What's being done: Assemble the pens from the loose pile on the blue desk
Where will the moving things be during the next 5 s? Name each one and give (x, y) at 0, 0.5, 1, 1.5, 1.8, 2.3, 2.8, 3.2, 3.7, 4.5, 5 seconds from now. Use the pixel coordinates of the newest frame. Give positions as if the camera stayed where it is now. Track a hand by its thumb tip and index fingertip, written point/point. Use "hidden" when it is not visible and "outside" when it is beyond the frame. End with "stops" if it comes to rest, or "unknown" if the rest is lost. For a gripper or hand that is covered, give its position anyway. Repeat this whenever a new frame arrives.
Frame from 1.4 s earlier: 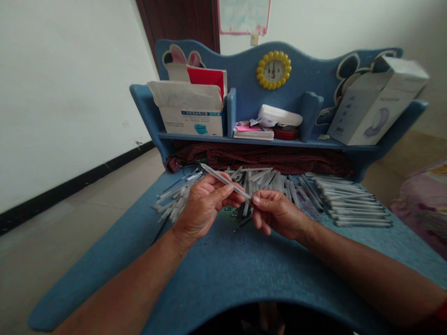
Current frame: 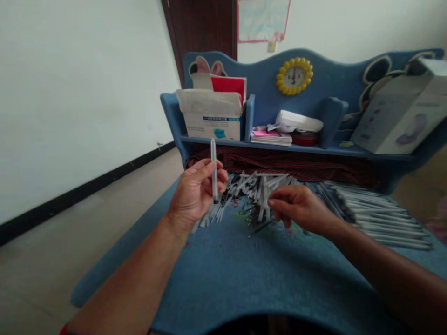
translucent gray pen: (214, 170) (211, 173) (210, 174) (213, 176) (221, 180) (260, 200) (260, 203) (262, 202) (263, 205) (262, 200) (267, 195)
left hand: (219, 164)/(220, 168) (216, 167)/(219, 170) (218, 167)/(218, 171) (220, 169)/(220, 173) (229, 176)/(228, 181) (260, 208)/(260, 214) (261, 208)/(261, 217) (261, 209)/(260, 219) (259, 211)/(257, 224) (260, 206)/(255, 219) (268, 205)/(266, 199)
right hand: (267, 203)/(270, 212) (252, 188)/(253, 191) (249, 193)/(251, 193) (252, 194)/(251, 195) (248, 184)/(251, 186) (283, 179)/(285, 182) (280, 182)/(282, 185) (276, 192)/(279, 196) (277, 198)/(279, 206) (275, 189)/(277, 200) (272, 187)/(269, 195)

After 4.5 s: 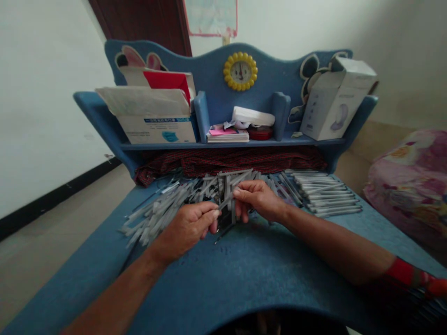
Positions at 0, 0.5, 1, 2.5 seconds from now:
left hand: (220, 214)/(217, 228) (229, 210)/(229, 204) (230, 217)/(228, 208) (231, 218)/(230, 212)
right hand: (233, 193)/(238, 204) (226, 193)/(227, 200) (329, 170)/(321, 172) (331, 181)/(325, 181)

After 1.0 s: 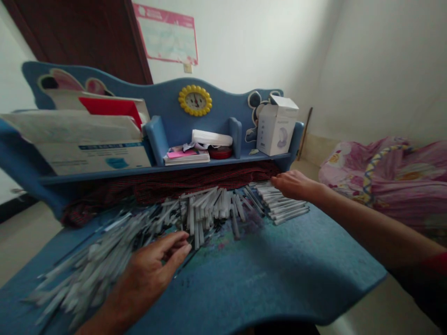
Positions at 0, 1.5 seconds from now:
right hand: (280, 184)/(276, 186) (286, 192)/(282, 193)

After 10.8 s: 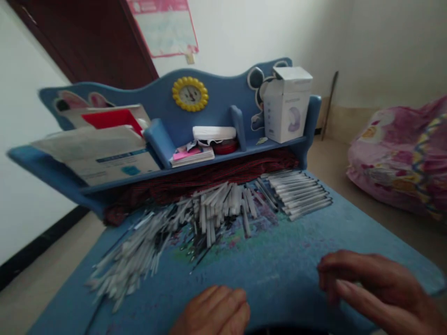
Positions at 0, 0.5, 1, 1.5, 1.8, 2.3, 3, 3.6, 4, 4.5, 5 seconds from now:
left hand: (235, 316)/(251, 312) (193, 248)/(195, 248) (193, 238)/(196, 231) (198, 246)/(200, 237) (201, 247)/(201, 241) (199, 247)/(201, 248) (203, 251)/(207, 250) (204, 251)/(207, 252) (204, 253)/(207, 254) (207, 253)/(209, 246) (205, 253)/(208, 241)
right hand: (322, 288)/(309, 275) (222, 290)/(225, 287) (218, 300)/(223, 301) (220, 300)/(224, 300) (220, 300)/(224, 300) (221, 301)/(223, 298) (221, 302)/(223, 298) (221, 298)/(222, 296) (221, 295)/(224, 291) (215, 288)/(220, 282) (215, 281)/(220, 279)

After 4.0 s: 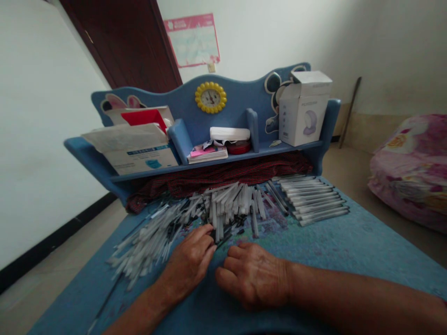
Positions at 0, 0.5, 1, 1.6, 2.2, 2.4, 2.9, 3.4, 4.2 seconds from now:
left hand: (212, 245)/(214, 247) (214, 246)/(217, 239) (212, 246)/(216, 235) (220, 242)/(224, 232) (217, 239)/(222, 232) (217, 238)/(220, 232) (212, 237)/(218, 231) (210, 236)/(215, 231) (207, 235)/(213, 229)
right hand: (225, 288)/(228, 285) (219, 280)/(225, 276) (220, 273)/(225, 272) (221, 281)/(223, 274) (222, 283)/(226, 275) stops

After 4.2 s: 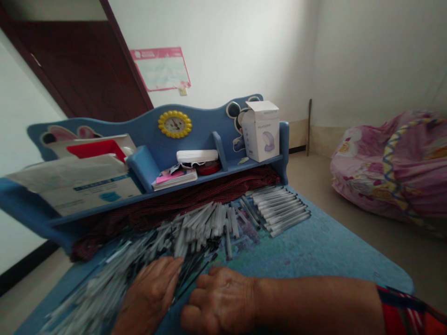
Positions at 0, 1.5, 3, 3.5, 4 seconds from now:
left hand: (176, 274)/(184, 264) (172, 274)/(175, 271) unknown
right hand: (193, 332)/(198, 320) (194, 323)/(198, 313) (191, 288)/(200, 286) (194, 293)/(200, 287) (197, 295)/(200, 287)

